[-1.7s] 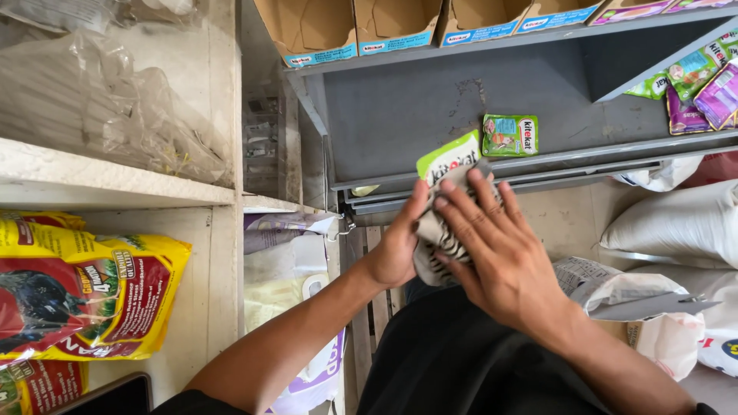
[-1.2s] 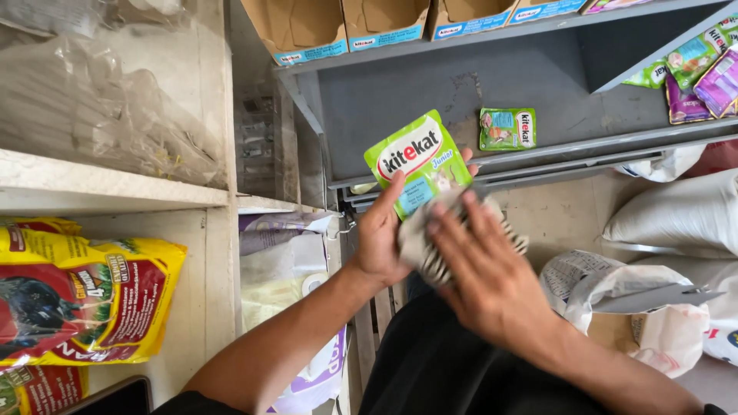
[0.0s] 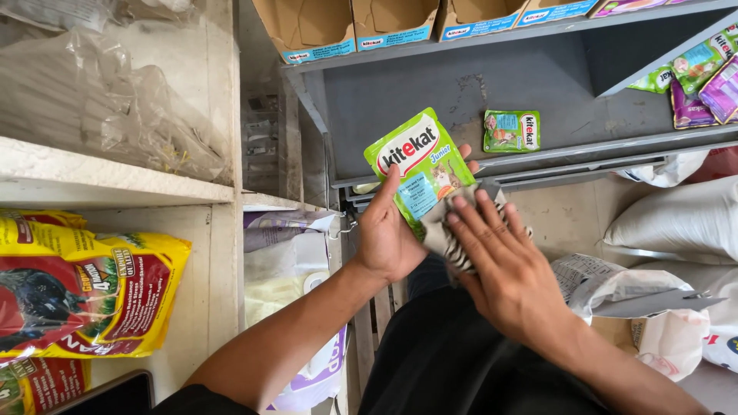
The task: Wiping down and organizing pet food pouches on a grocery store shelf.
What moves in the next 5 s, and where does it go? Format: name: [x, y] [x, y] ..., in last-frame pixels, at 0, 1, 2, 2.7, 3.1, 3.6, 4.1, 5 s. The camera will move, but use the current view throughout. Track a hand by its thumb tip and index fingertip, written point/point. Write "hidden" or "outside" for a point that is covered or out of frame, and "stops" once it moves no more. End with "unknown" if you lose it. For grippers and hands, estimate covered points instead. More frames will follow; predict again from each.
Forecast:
green Kitekat pouch: [420, 171] [464, 173] [456, 173] [445, 172] [438, 172] [438, 176] [471, 174] [461, 202]
grey striped cloth: [461, 231] [454, 222] [458, 218] [459, 203] [446, 235] [466, 207] [456, 232] [562, 216]
left hand: [397, 169]/[443, 138] [396, 185]/[467, 183] [393, 188]/[464, 181] [402, 188]/[472, 181] [365, 179]/[441, 168] [372, 172]/[451, 165] [398, 183]/[472, 190] [394, 176]/[471, 180]
right hand: [455, 273]/[450, 217] [464, 256]/[450, 202] [456, 246]/[456, 191] [446, 244]/[445, 184] [442, 277]/[426, 223] [455, 251]/[453, 194] [443, 263]/[442, 207] [608, 205]/[586, 200]

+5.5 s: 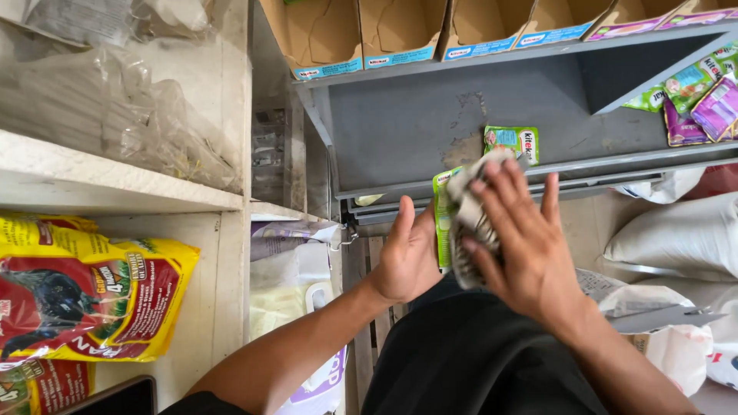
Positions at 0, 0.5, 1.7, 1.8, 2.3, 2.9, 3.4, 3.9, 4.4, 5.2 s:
green Kitekat pouch: [446, 213] [475, 185] [468, 180] [436, 181] [461, 182] [465, 175] [454, 186] [459, 179] [448, 181] [454, 185]
grey striped cloth: [479, 219] [458, 239] [453, 232] [468, 213] [459, 238] [460, 226] [457, 242] [466, 220] [462, 228] [458, 246]
left hand: [406, 198]/[478, 189] [405, 203]/[470, 197] [404, 204]/[462, 198] [402, 202]/[466, 190] [402, 203]/[464, 197] [416, 206]/[470, 193] [396, 200]/[458, 192] [402, 198]/[466, 188] [412, 205]/[475, 194] [392, 191]/[460, 189]
right hand: [461, 252]/[469, 192] [443, 277]/[442, 214] [444, 272]/[436, 211] [453, 248]/[454, 191] [446, 270]/[443, 211] [451, 260]/[442, 203] [447, 276]/[447, 216] [454, 261]/[450, 202] [454, 259]/[446, 205] [450, 276]/[445, 218]

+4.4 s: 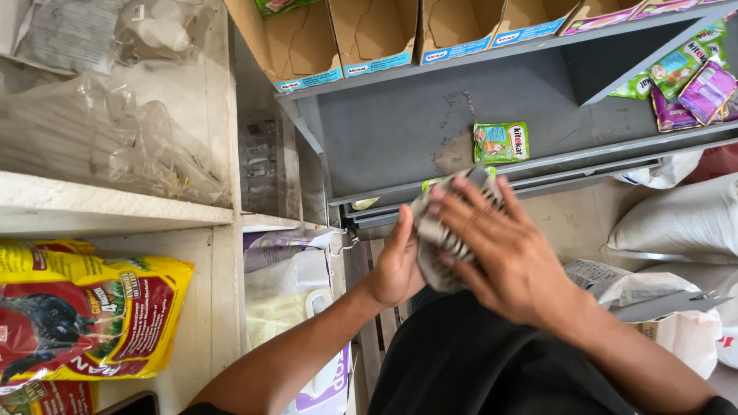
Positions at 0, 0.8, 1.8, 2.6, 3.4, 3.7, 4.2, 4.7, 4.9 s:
grey striped cloth: [452, 231] [449, 248] [448, 228] [446, 241] [455, 227] [453, 226] [447, 236] stops
left hand: [402, 211]/[464, 195] [382, 198]/[449, 191] [397, 204]/[463, 193] [385, 200]/[451, 190] [386, 198]/[454, 187] [388, 198]/[454, 191] [379, 197]/[450, 184] [385, 195]/[455, 194] [375, 195]/[448, 184]
right hand: [447, 262]/[435, 209] [444, 279]/[434, 221] [443, 265]/[430, 208] [439, 280]/[426, 228] [447, 263]/[443, 206] [446, 264]/[441, 207] [442, 277]/[433, 222] [440, 280]/[425, 220] [454, 273]/[441, 218]

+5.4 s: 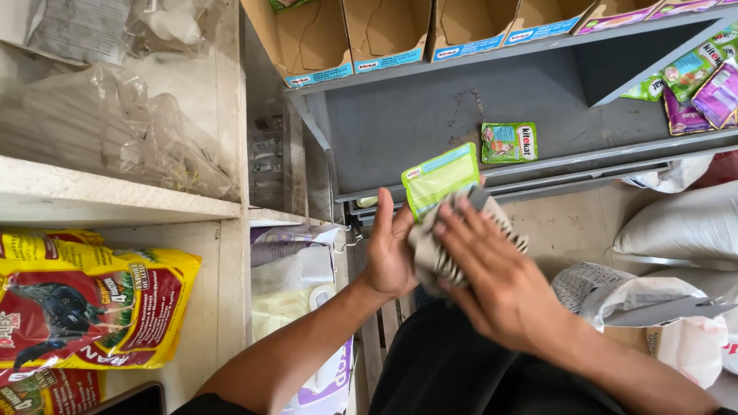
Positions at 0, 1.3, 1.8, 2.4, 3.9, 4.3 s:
green Kitekat pouch: [443, 186] [449, 183] [432, 182] [433, 185] [425, 181] [417, 179]
grey striped cloth: [455, 240] [450, 243] [457, 233] [451, 228] [444, 255] [460, 226]
left hand: [380, 192]/[454, 181] [384, 197]/[450, 185] [362, 191]/[443, 176] [371, 194]/[443, 183] [396, 179]/[442, 155] [390, 176]/[440, 153]
right hand: [447, 281]/[441, 222] [443, 284]/[437, 225] [454, 268]/[443, 219] [449, 277]/[438, 223] [452, 296]/[432, 243] [464, 276]/[441, 224]

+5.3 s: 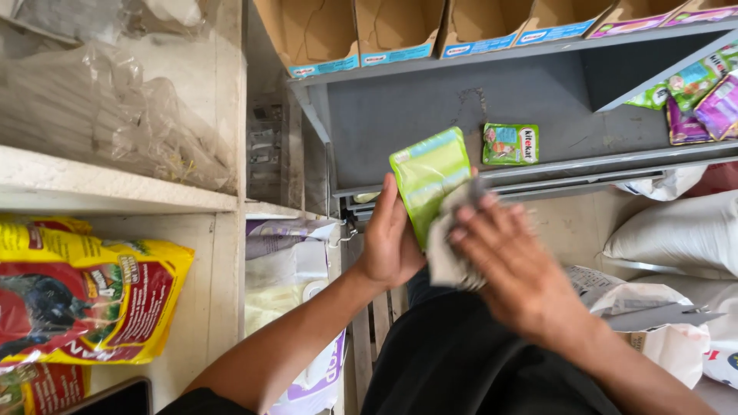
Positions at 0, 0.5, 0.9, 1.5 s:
green Kitekat pouch: [435, 184] [427, 217] [445, 178] [437, 198]
grey striped cloth: [461, 236] [455, 218] [445, 222] [461, 220]
left hand: [388, 178]/[460, 169] [390, 195]/[461, 188] [382, 193]/[454, 183] [385, 204]/[461, 181]
right hand: [486, 271]/[460, 224] [439, 244]/[438, 191] [434, 257]/[428, 204] [443, 244]/[458, 171]

